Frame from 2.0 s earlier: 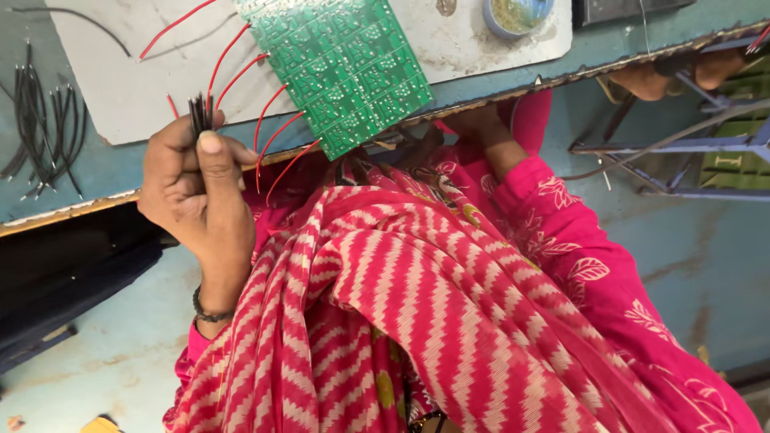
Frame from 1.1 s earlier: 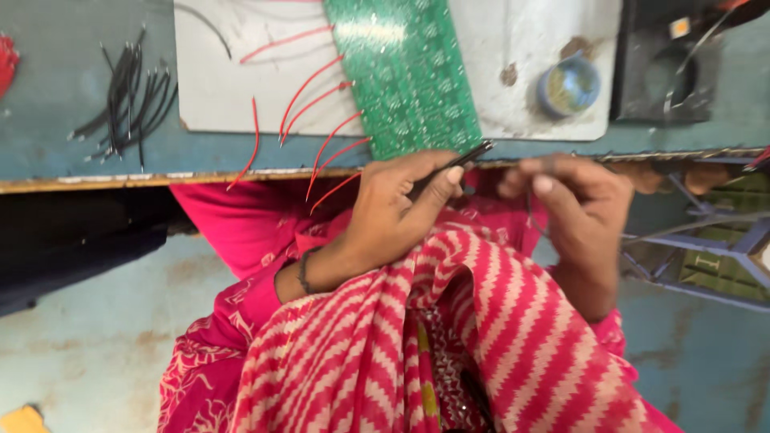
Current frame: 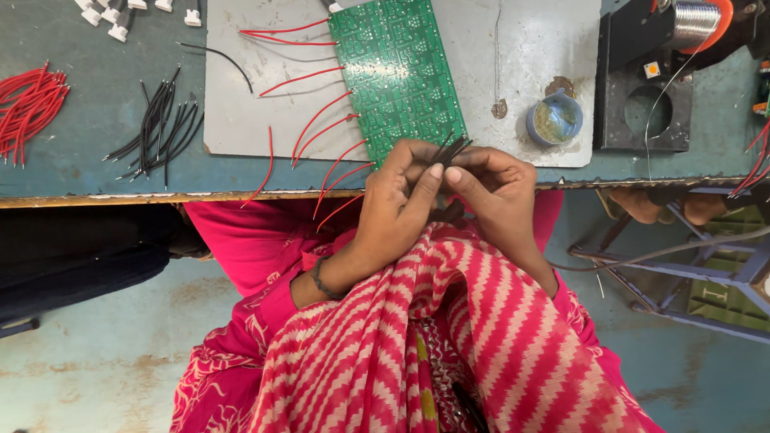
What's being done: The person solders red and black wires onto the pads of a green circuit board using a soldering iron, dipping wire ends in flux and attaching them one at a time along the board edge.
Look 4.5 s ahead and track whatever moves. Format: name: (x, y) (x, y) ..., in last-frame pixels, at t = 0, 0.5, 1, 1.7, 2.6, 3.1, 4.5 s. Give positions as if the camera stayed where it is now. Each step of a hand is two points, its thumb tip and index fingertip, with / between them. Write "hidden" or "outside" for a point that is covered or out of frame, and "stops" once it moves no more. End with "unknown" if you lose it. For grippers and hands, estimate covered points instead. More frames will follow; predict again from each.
bunch of short black wires: (443, 160) (442, 157) (436, 156) (435, 160) (440, 171) (445, 179) (450, 177)
left hand: (438, 169)/(438, 158) (436, 169)/(438, 158) (428, 170)/(435, 165) (433, 172)/(440, 167) (442, 180)/(449, 169) (449, 184)/(456, 176) (448, 182)/(449, 184)
right hand: (454, 174)/(453, 168) (465, 159)/(467, 156) (455, 158)/(451, 152) (452, 158)/(440, 145) (456, 165)/(463, 137) (460, 172)/(451, 145) (532, 154)/(634, 88)

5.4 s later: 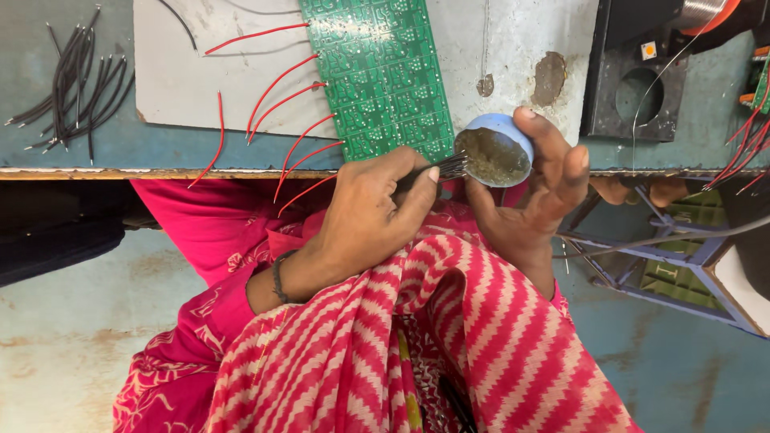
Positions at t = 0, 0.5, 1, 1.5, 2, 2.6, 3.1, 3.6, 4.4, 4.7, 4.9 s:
bunch of short black wires: (431, 172) (427, 179) (425, 179) (428, 180) (427, 176) (426, 181) (427, 185) (421, 183) (411, 163) (406, 170) (412, 171)
small round blue flux tin: (493, 150) (485, 161) (476, 167) (492, 157) (492, 156) (482, 168) (491, 167) (495, 167) (487, 176) (497, 170) (495, 172)
left hand: (434, 173)/(423, 178) (428, 180)/(413, 192) (428, 180)/(411, 192) (429, 181)/(412, 193) (433, 178)/(422, 180) (430, 186)/(415, 184) (434, 192)/(418, 188) (432, 187)/(417, 183) (416, 171)/(407, 178) (422, 175)/(409, 180) (423, 179)/(416, 186)
right hand: (465, 169)/(586, 152) (461, 172)/(572, 179) (454, 172)/(555, 186) (469, 167)/(579, 168) (468, 172)/(592, 164) (456, 178)/(579, 185) (464, 182)/(590, 183) (471, 182)/(600, 183) (457, 190)/(590, 184) (472, 187)/(606, 178) (470, 186)/(599, 180)

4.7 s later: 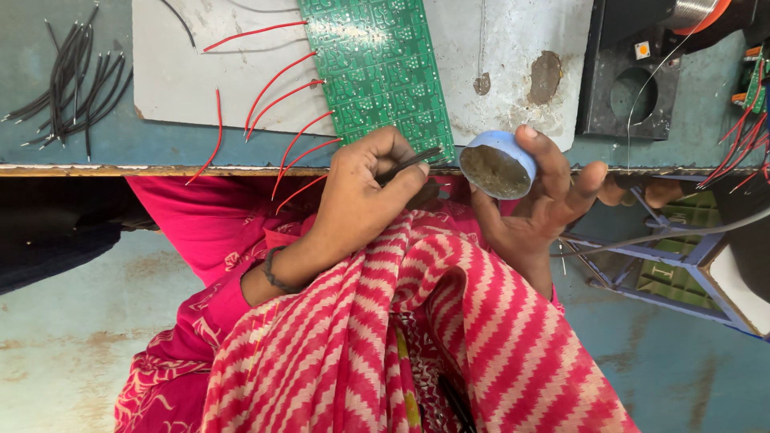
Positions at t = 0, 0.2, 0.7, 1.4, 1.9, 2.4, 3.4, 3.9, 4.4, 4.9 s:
bunch of short black wires: (407, 164) (412, 165) (409, 160) (410, 160) (420, 166) (430, 167) (422, 162) (356, 165) (349, 155) (418, 137)
small round blue flux tin: (497, 165) (495, 166) (480, 181) (502, 163) (487, 166) (482, 167) (475, 165) (486, 149) (494, 127) (508, 117)
left hand: (422, 168)/(409, 174) (424, 173)/(416, 179) (416, 168)/(413, 179) (427, 169)/(424, 172) (438, 171)/(433, 160) (441, 175)/(437, 159) (436, 169)/(428, 154) (387, 163)/(378, 147) (374, 159)/(360, 144) (445, 151)/(448, 125)
right hand: (472, 182)/(605, 169) (470, 181)/(599, 171) (464, 183)/(570, 205) (474, 178)/(607, 161) (462, 188)/(587, 164) (452, 187)/(579, 167) (444, 187)/(560, 165) (475, 160)/(545, 139) (497, 151)/(548, 95) (493, 189)/(552, 136)

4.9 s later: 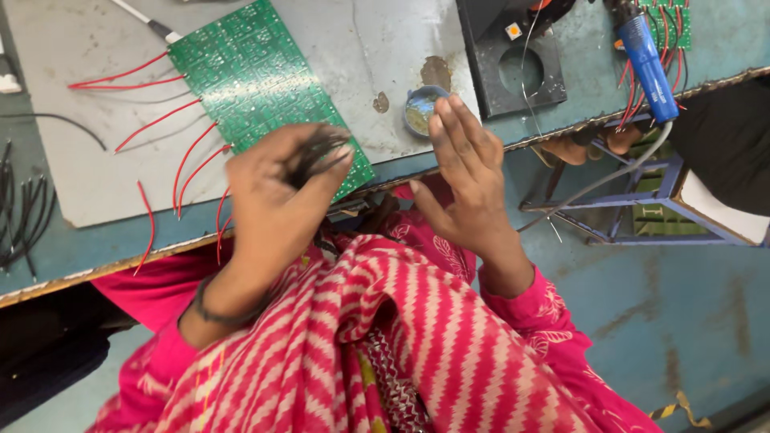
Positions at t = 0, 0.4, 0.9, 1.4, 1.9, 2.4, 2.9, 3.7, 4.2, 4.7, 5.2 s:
bunch of short black wires: (313, 156) (326, 171) (246, 198) (242, 193) (197, 164) (156, 189) (138, 252) (35, 209) (49, 33) (79, 26) (108, 19)
blue-handled soldering iron: (634, 30) (634, 30) (634, 30) (634, 30) hidden hidden hidden (637, 73) (515, 32) outside outside
left hand: (342, 161)/(337, 137) (349, 168)/(355, 154) (272, 184)/(278, 181) (266, 182)/(273, 179) (226, 168)/(223, 163) (176, 217)/(179, 191) (144, 277)/(165, 259) (56, 222)/(69, 213) (61, 50)/(58, 43) (91, 33)/(82, 19) (115, 25)/(114, 13)
right hand: (415, 182)/(435, 118) (535, 132)/(566, 90) (452, 141)/(462, 110) (490, 146)/(497, 140) (542, 309)/(540, 318) (514, 286)/(497, 290) (506, 283)/(514, 245) (623, 63)/(624, 62) (637, 64)/(625, 76) outside outside

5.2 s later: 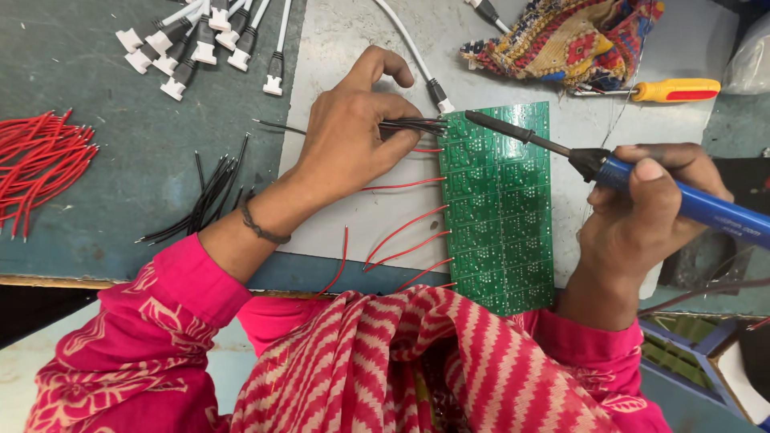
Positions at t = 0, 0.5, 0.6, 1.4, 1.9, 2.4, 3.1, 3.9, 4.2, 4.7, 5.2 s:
bunch of short black wires: (407, 125) (408, 135) (411, 134) (411, 138) (410, 138) (409, 138) (408, 138) (397, 166) (404, 164) (418, 161) (428, 164)
blue-handled soldering iron: (614, 171) (598, 154) (596, 151) (585, 149) (619, 154) (605, 156) (647, 162) (711, 379) (679, 417) (673, 401) (682, 378)
left hand: (411, 135)/(415, 122) (409, 140)/(414, 127) (408, 142)/(413, 126) (404, 144)/(413, 126) (406, 143)/(417, 126) (407, 143)/(416, 127) (405, 145)/(415, 128) (393, 171)/(398, 161) (393, 165)/(408, 158) (410, 163)/(423, 157) (425, 164)/(432, 156)
right hand: (657, 166)/(635, 167) (622, 147)/(601, 154) (617, 147)/(601, 151) (578, 158)/(569, 156) (605, 158)/(589, 157) (561, 166)/(555, 166) (610, 190)/(603, 163) (684, 394)/(702, 352) (690, 424)/(681, 396) (674, 399)/(666, 379) (678, 377)/(673, 359)

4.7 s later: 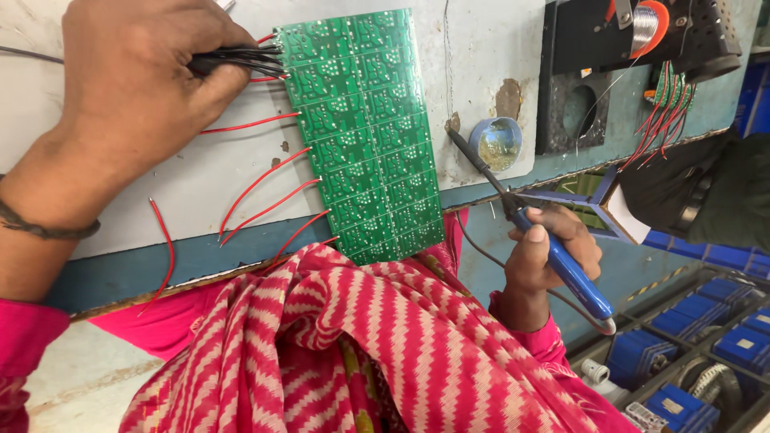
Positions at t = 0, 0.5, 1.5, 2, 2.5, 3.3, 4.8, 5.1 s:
bunch of short black wires: (235, 59) (245, 58) (249, 52) (250, 39) (259, 9) outside outside outside
blue-handled soldering iron: (525, 220) (525, 200) (548, 180) (565, 172) (593, 124) (469, 65) (461, 30) (444, 37)
left hand: (227, 63)/(238, 51) (240, 59)/(243, 45) (253, 54)/(250, 40) (245, 42)/(246, 33) (270, 30)/(250, 6) (268, 3)/outside stops
right hand: (542, 225)/(538, 212) (540, 204)/(538, 192) (578, 183)/(568, 175) (603, 173)/(589, 163) (628, 113)/(603, 114) (510, 55)/(500, 49) (497, 6)/(490, 12) (472, 7)/(468, 20)

